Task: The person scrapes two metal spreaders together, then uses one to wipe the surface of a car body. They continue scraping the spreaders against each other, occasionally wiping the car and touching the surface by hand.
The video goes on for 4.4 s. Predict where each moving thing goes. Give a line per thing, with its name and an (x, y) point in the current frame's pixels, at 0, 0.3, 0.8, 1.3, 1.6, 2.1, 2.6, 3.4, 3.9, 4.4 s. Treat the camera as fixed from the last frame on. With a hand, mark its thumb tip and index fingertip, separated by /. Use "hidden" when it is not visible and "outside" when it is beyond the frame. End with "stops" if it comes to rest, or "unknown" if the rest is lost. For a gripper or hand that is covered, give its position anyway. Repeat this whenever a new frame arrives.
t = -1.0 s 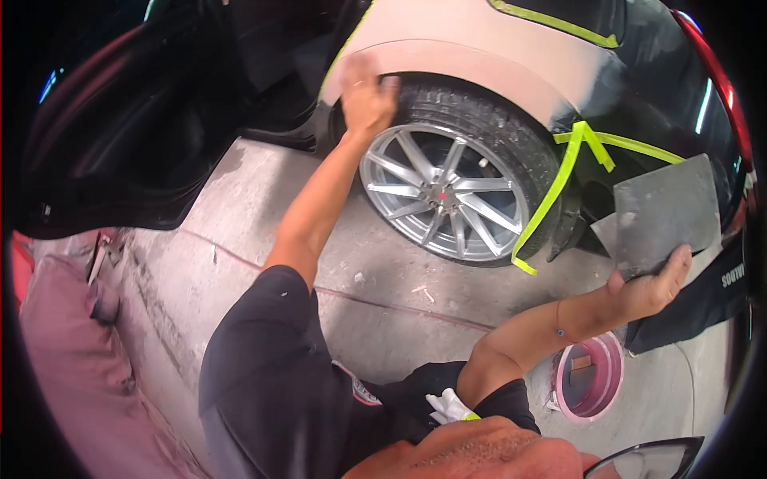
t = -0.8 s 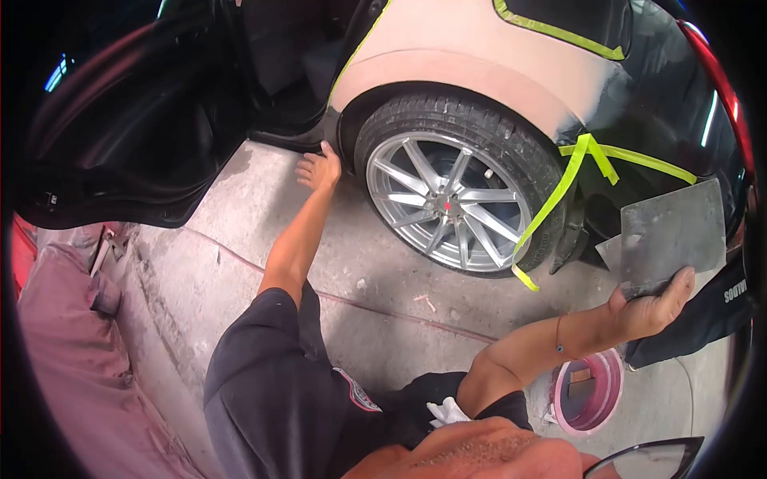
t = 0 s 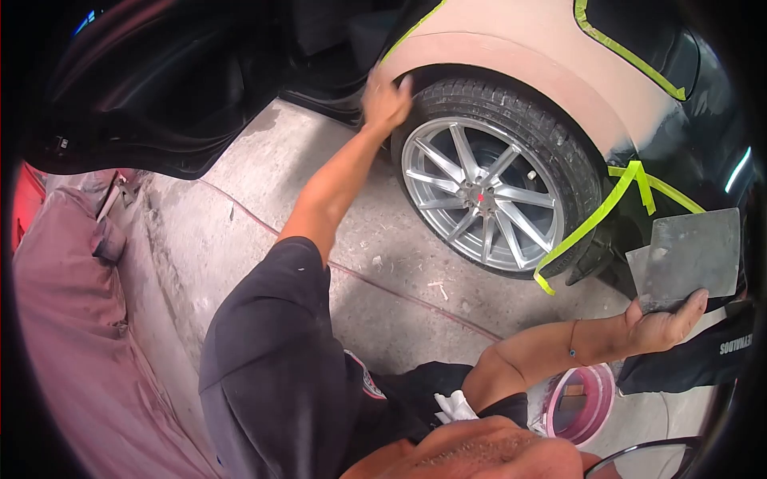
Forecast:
dark gray metal spreader: (693, 257) (677, 233) (443, 171) (386, 157) (363, 136) (382, 146) (382, 146) (385, 148) stops
light gray metal spreader: (654, 272) (635, 257) (469, 161) (414, 167) (457, 156) (451, 154) (444, 153) stops
left hand: (420, 99)/(393, 82) (410, 218)/(412, 197) (417, 190)/(440, 191) (377, 156)/(382, 142) (359, 139)/(369, 137) (376, 144)/(387, 145) stops
right hand: (704, 293)/(702, 278) (690, 272)/(689, 259) (463, 169)/(471, 165) (408, 153)/(421, 158) (458, 144)/(465, 144) (452, 144)/(459, 144) (443, 143)/(450, 142) stops

